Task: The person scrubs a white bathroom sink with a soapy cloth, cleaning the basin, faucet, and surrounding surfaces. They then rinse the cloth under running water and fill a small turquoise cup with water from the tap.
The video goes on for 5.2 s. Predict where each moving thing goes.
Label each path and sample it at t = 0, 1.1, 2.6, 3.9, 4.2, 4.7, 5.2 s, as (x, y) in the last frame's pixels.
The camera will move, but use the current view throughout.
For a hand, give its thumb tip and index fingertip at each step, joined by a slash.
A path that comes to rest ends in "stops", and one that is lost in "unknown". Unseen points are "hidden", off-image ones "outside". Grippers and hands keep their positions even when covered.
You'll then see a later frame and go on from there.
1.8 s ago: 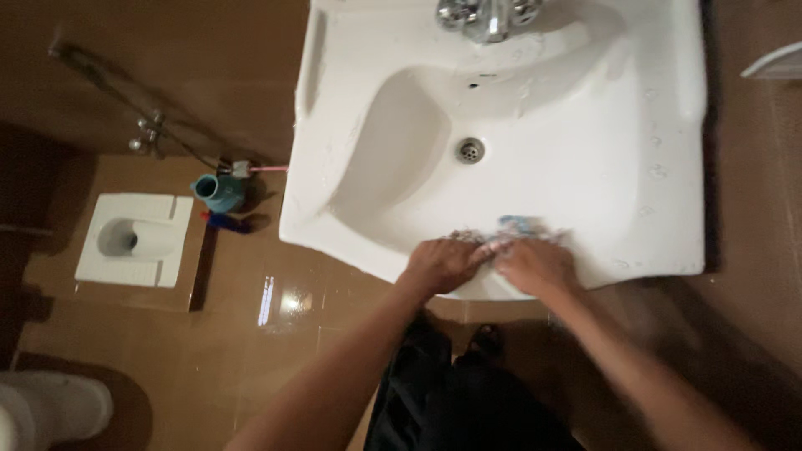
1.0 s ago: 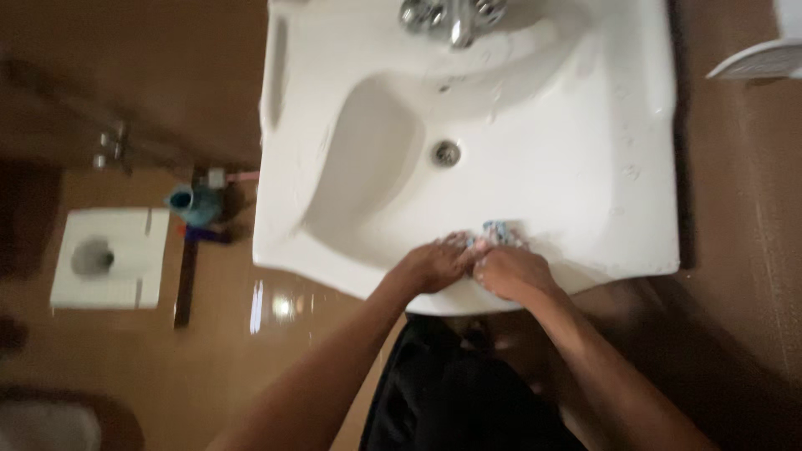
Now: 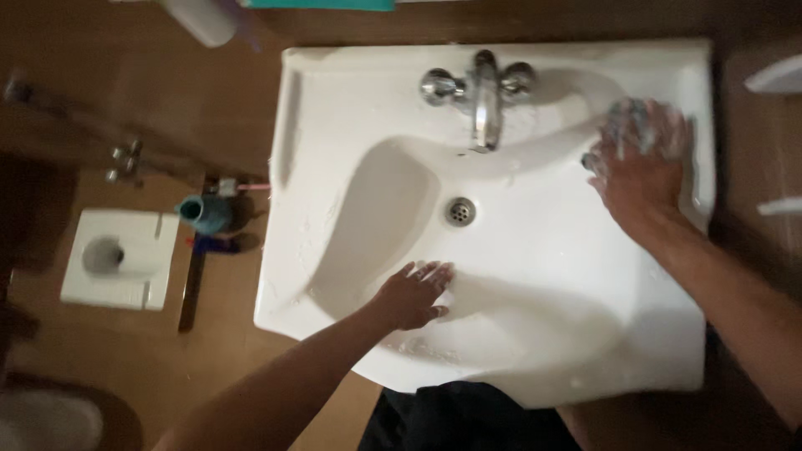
blue and pink cloth: (637, 133) (503, 171) (522, 256) (435, 246) (464, 218) (520, 213) (518, 190)
left hand: (444, 311)/(449, 271) (429, 294)/(434, 275) (398, 274)/(406, 269) (411, 279)/(405, 248) (407, 275)/(406, 252) (412, 273)/(406, 249) (410, 270)/(401, 233)
right hand: (592, 183)/(604, 132) (570, 139)/(541, 127) (512, 278)/(508, 241) (418, 277)/(426, 239) (458, 250)/(459, 213) (509, 237)/(521, 211) (477, 206)/(523, 183)

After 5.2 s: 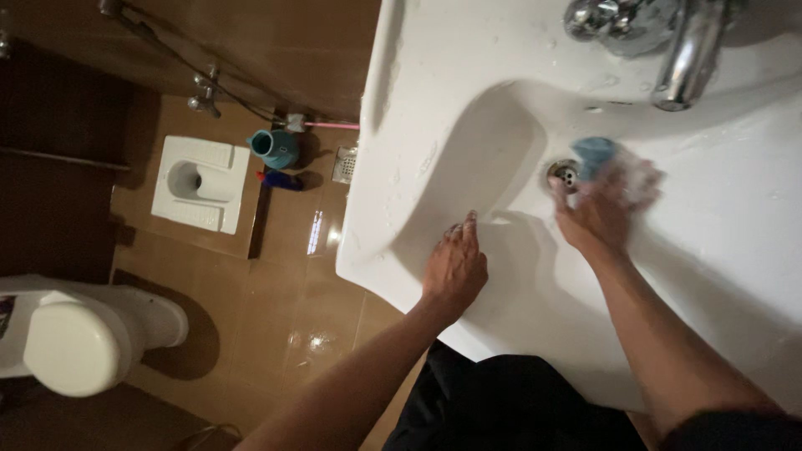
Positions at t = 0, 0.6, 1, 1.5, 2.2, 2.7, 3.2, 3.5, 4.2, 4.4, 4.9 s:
blue and pink cloth: (608, 170) (535, 221) (643, 196) (697, 137) (560, 127) (533, 115) (498, 120) (539, 112) (682, 116) (548, 186) (554, 233)
left hand: (474, 255)/(466, 214) (478, 255)/(466, 217) (475, 251)/(464, 214) (474, 254)/(462, 216) (472, 256)/(459, 219) (474, 254)/(463, 219) (478, 260)/(469, 223) (477, 256)/(469, 222) (486, 267)/(472, 238) (498, 212)/(498, 205) (512, 175)/(506, 201)
right hand: (555, 187)/(615, 161) (535, 241)/(544, 229) (599, 204)/(647, 177) (730, 135)/(708, 120) (544, 107)/(540, 111) (538, 117)/(533, 110) (497, 126)/(497, 112) (531, 115)/(530, 111) (660, 83)/(655, 97) (550, 159)/(541, 161) (532, 211)/(546, 221)

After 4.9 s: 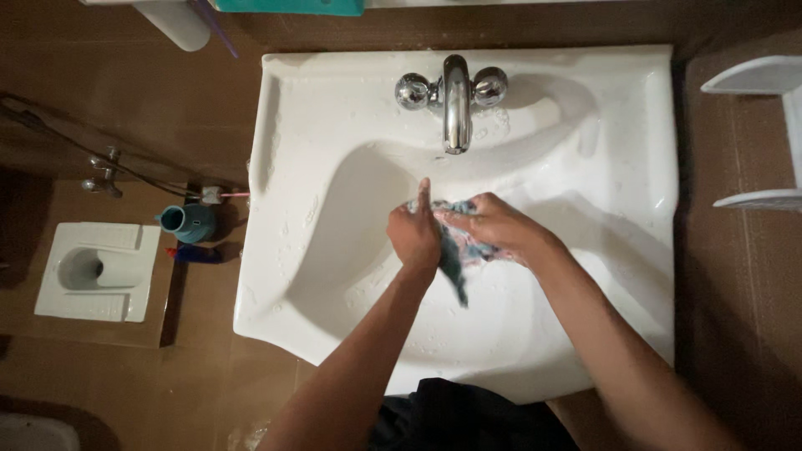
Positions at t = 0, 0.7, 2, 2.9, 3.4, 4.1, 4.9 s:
blue and pink cloth: (457, 238) (490, 219) (451, 190) (451, 182) (453, 154) (450, 186) (437, 176)
left hand: (424, 189)/(421, 213) (482, 185)/(478, 202) (425, 215)/(409, 198) (407, 224)/(391, 205) stops
right hand: (435, 216)/(449, 226) (511, 178)/(487, 200) (466, 173)/(464, 173) (482, 160)/(483, 163) (476, 146)/(479, 148) (464, 167)/(463, 164) (435, 176)/(439, 165)

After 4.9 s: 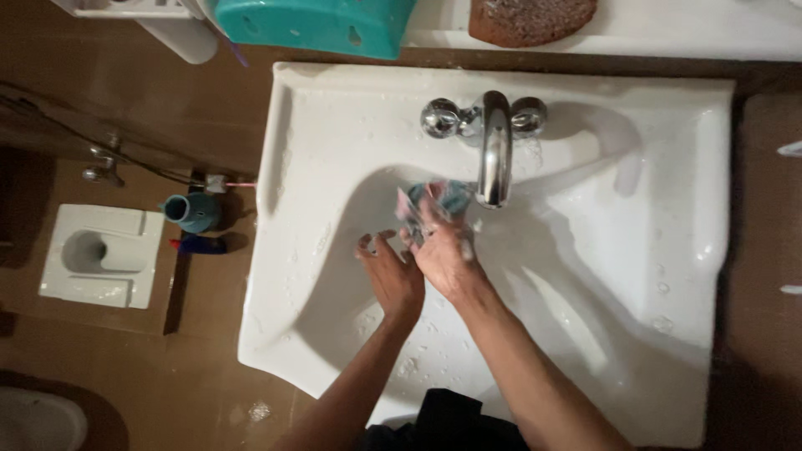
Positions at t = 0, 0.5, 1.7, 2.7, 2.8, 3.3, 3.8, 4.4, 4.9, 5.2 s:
blue and pink cloth: (434, 207) (459, 212) (569, 231) (479, 230) (474, 222) (470, 219) (456, 221) (458, 238) (470, 220) (487, 240)
left hand: (406, 255)/(389, 233) (406, 254)/(391, 230) (406, 258)/(390, 235) (403, 252)/(389, 227) (404, 250)/(389, 226) (413, 242)/(397, 218) (414, 245)/(401, 217) stops
right hand: (430, 207)/(435, 194) (455, 244)/(473, 221) (554, 233)/(574, 207) (488, 247)/(484, 238) (494, 239)/(489, 236) (484, 237)/(476, 236) (455, 236)/(456, 240) (456, 231)/(452, 243) (473, 251)/(468, 236) (481, 269)/(485, 260)

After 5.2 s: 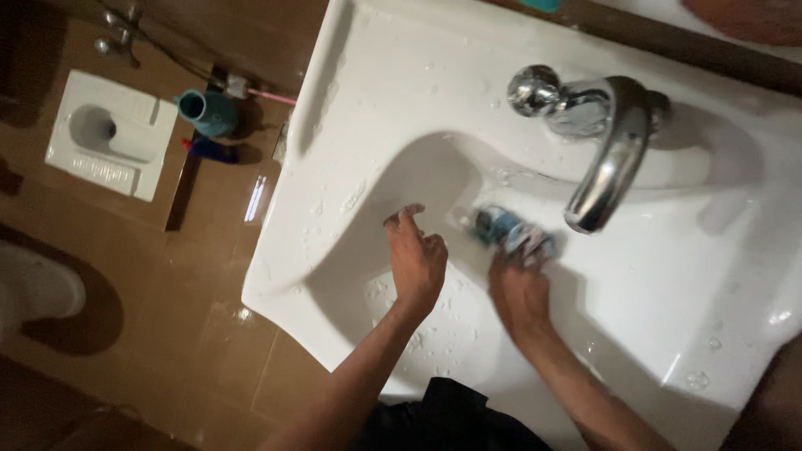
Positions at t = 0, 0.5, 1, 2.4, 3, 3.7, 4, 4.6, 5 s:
blue and pink cloth: (511, 234) (431, 262) (359, 281) (232, 162) (276, 93) (286, 51) (307, 46) (357, 14) (333, 57)
left hand: (430, 242)/(420, 211) (406, 223)/(425, 235) (317, 225)/(339, 234) (157, 176)/(189, 137) (221, 130)/(198, 83) (199, 136)/(207, 96) (189, 138)/(195, 101) (197, 173)/(223, 141) (212, 202)/(235, 164)
right hand: (501, 267)/(506, 257) (431, 238)/(426, 239) (364, 245)/(324, 258) (205, 170)/(193, 117) (259, 118)/(249, 70) (244, 53)/(272, 6) (270, 59)/outside (303, 4)/outside (285, 83)/(298, 62)

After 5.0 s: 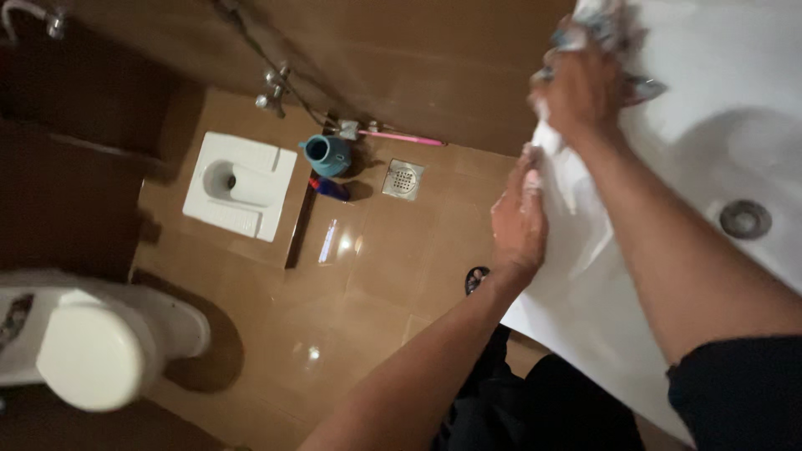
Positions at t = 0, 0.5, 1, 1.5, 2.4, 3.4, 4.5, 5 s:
blue and pink cloth: (599, 56) (540, 173) (543, 253) (677, 333) outside outside outside outside
left hand: (532, 174)/(529, 145) (453, 194)/(483, 173) (497, 255)/(472, 217) (664, 351)/(635, 298) outside outside outside outside
right hand: (538, 82)/(552, 64) (491, 187)/(491, 155) (501, 270)/(497, 227) (616, 343)/(656, 306) outside outside outside outside

